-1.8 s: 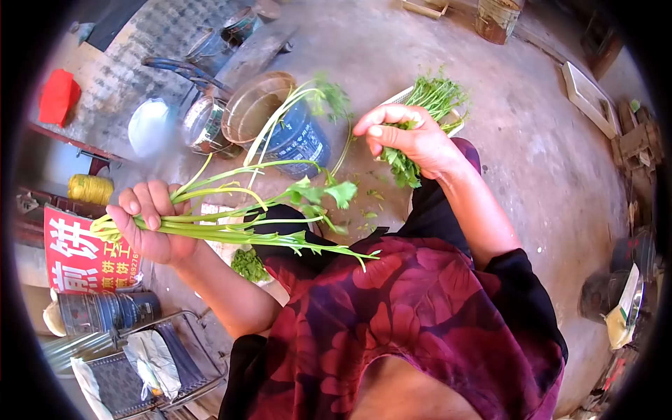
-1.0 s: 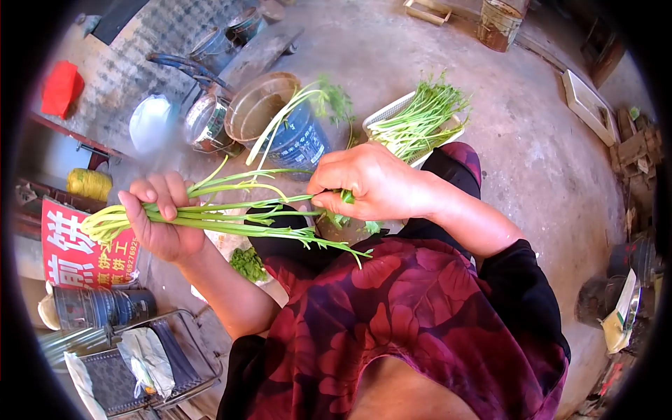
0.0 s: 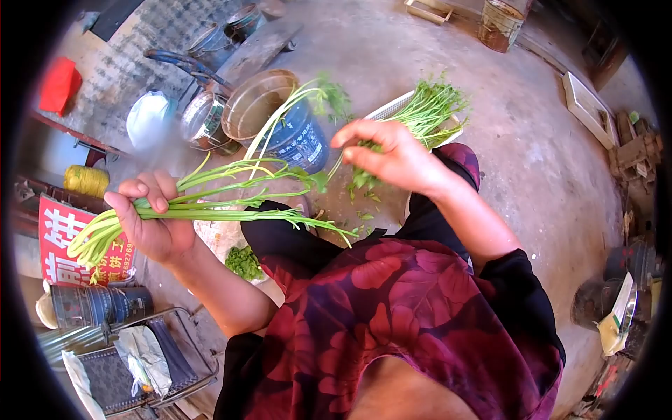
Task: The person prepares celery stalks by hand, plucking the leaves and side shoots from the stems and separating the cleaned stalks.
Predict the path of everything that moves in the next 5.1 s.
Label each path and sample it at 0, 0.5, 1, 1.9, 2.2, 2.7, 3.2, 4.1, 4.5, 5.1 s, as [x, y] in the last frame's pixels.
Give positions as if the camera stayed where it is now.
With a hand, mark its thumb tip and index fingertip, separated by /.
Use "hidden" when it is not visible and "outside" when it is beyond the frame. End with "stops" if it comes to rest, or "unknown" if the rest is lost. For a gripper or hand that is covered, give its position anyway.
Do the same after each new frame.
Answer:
large bunch of celery stalks: [202, 206] [191, 217] [171, 218] [206, 350] [197, 332] [198, 258] [255, 50] [315, 143] [333, 148] [345, 158]
large handful of celery leaves: [365, 171] [358, 207] [362, 188] [246, 270] [230, 264] [230, 264] hidden hidden hidden hidden
left hand: [109, 197]/[140, 194] [108, 211]/[138, 207] [118, 214]/[145, 202] [189, 348]/[199, 346] [190, 319]/[199, 322] [232, 267]/[234, 279] [313, 116]/[288, 64] [279, 115]/[277, 103] [310, 120]/[307, 111] [328, 134]/[324, 123]
right hand: [348, 156]/[339, 147] [332, 200]/[326, 203] [350, 167]/[340, 176] [220, 252]/[226, 265] [218, 241]/[228, 241] [162, 240]/[160, 230] [227, 23]/outside [292, 129]/[291, 98] [321, 125]/[321, 114] [348, 137]/[342, 125]

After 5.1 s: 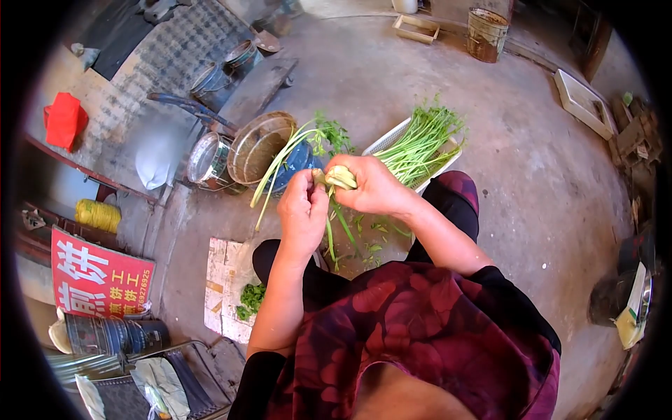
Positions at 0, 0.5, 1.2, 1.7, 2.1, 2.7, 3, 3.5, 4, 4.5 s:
large bunch of celery stalks: [338, 208] [341, 214] [330, 207] [334, 209] [343, 207] [328, 212] [323, 216] [325, 218] [312, 216] [316, 218]
left hand: [322, 187]/[317, 177] [321, 190]/[317, 185] [319, 191]/[317, 184] [321, 195]/[316, 197] [301, 188]/[304, 193] [296, 188]/[298, 186] [310, 189]/[303, 186] [321, 192]/[316, 187] [288, 183]/[288, 185] [310, 191]/[304, 194]
right hand: [339, 189]/[332, 178] [334, 195]/[334, 186] [322, 194]/[324, 182] [327, 198]/[329, 179] [345, 181]/[344, 178] [317, 197]/[323, 186] [304, 203]/[307, 185] [320, 218]/[299, 181] [320, 178]/[321, 177] [317, 196]/[317, 189]

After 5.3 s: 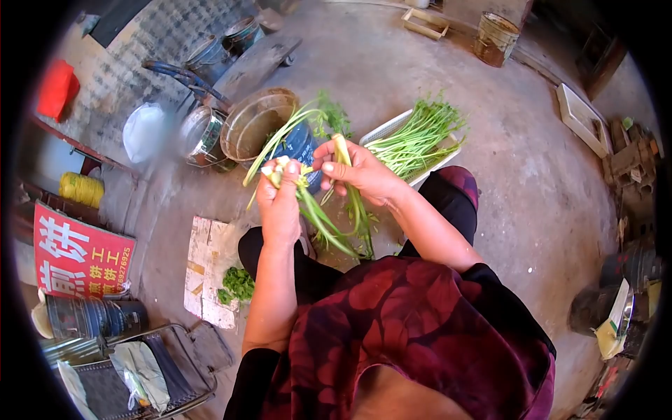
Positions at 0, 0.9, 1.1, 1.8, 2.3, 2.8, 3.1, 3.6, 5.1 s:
large bunch of celery stalks: [317, 205] [326, 210] [326, 211] [325, 214] [318, 214] [302, 221] [311, 208] [307, 198] [406, 146]
left hand: [290, 163]/[291, 163] [329, 181]/[324, 177] [327, 181]/[323, 178] [327, 189]/[320, 186] [321, 175]/[318, 168] [299, 178]/[296, 177] [292, 160]/[292, 154] [285, 151]/[278, 145] [348, 168]/[351, 170]
right hand: [323, 168]/[317, 154] [339, 187]/[338, 180] [342, 187]/[339, 178] [350, 179]/[345, 172] [328, 184]/[331, 179] [354, 168]/[361, 162] [313, 169]/[316, 165] [303, 163]/[300, 147] [401, 134]/[398, 134]

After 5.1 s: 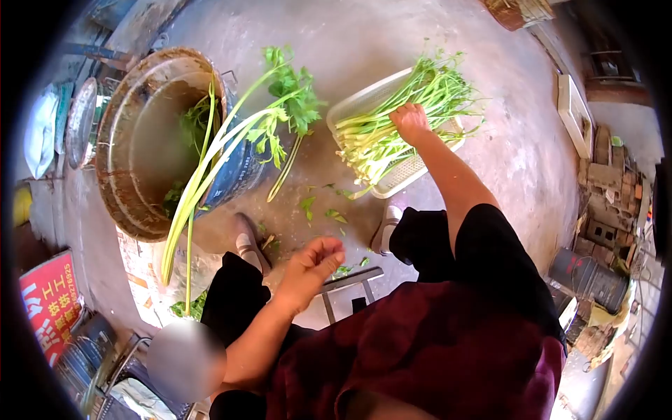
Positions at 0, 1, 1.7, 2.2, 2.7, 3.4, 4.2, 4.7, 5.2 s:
thin celery sprig: [289, 163] hidden [282, 235] [353, 365] outside outside outside outside outside
left hand: [340, 256]/[342, 248] [307, 275]/[306, 254] [307, 274]/[302, 286] [345, 394]/[347, 385] outside outside unknown
right hand: [400, 121]/[395, 119] [275, 177]/[270, 167] [296, 243]/[290, 236] [354, 363]/[354, 351] [414, 375]/[415, 375] outside outside outside outside

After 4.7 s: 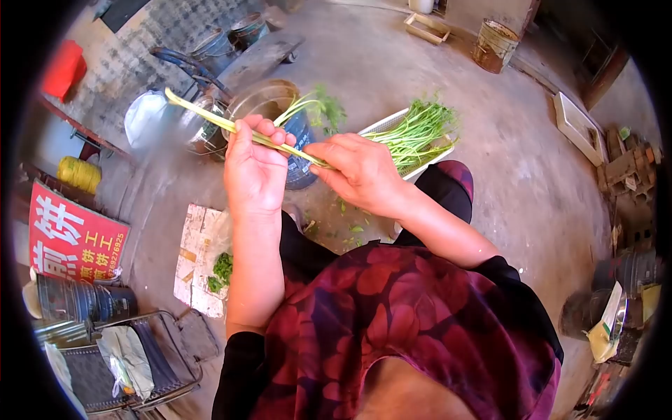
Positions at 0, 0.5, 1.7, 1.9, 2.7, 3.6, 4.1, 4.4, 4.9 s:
thin celery sprig: [271, 144] [252, 148] [232, 171] [235, 177] [235, 173] [217, 185] [214, 194] [221, 196] [232, 196]
small handful of celery leaves: hidden hidden [347, 203] [345, 200] [346, 192] [351, 195] [354, 196] [364, 207] hidden
left hand: [237, 120]/[254, 117] [232, 132]/[252, 131] [177, 144]/[174, 154] [180, 152]/[182, 164] [164, 148]/[177, 146] [135, 168]/[146, 169] [126, 184]/[137, 176] [122, 183]/[131, 181] [137, 173]/[146, 173]
right hand: [317, 171]/[312, 151] [328, 162]/[333, 161] [341, 189]/[334, 192] [344, 181]/[338, 185] [352, 183]/[328, 190] [376, 176]/[369, 168] [346, 199]/[345, 194] [359, 218]/[359, 213] [365, 219]/[366, 215]

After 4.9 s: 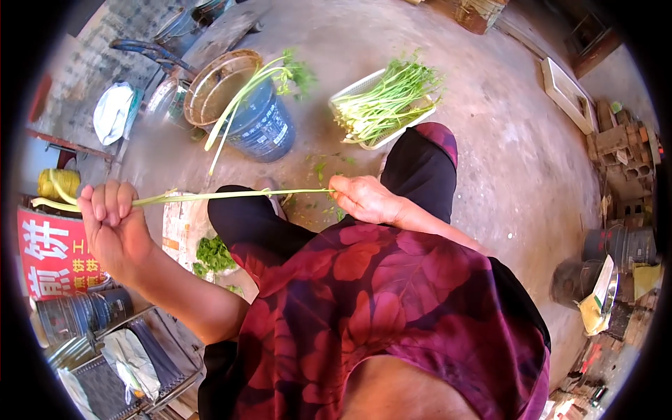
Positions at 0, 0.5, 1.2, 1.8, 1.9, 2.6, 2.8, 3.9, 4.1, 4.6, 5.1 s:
thin celery sprig: [178, 197] [120, 214] [183, 327] [176, 238] [183, 221] outside [379, 54] hidden hidden hidden hidden
leafy celery stalks: [244, 92] [244, 92] [244, 92] [244, 92] [244, 92] [244, 92] [244, 92] [244, 92] [244, 92] [246, 31] [258, 95]
left hand: [80, 196]/[88, 195] [72, 221]/[81, 210] [173, 322]/[180, 319] [195, 259]/[204, 259] [204, 250]/[211, 250] [230, 192]/[223, 183] [235, 184]/[228, 175] [226, 187]/[219, 176] [223, 190]/[215, 180] [218, 195]/[209, 185] [213, 135]/[211, 129]
right hand: [337, 198]/[338, 192] [346, 178]/[352, 179] [175, 254]/[175, 243] [165, 245]/[168, 247] [169, 233]/[172, 236] outside [377, 55]/[375, 54] [293, 65]/[291, 58] [245, 102]/[224, 85] [221, 42]/[228, 39] [227, 91]/[225, 102]

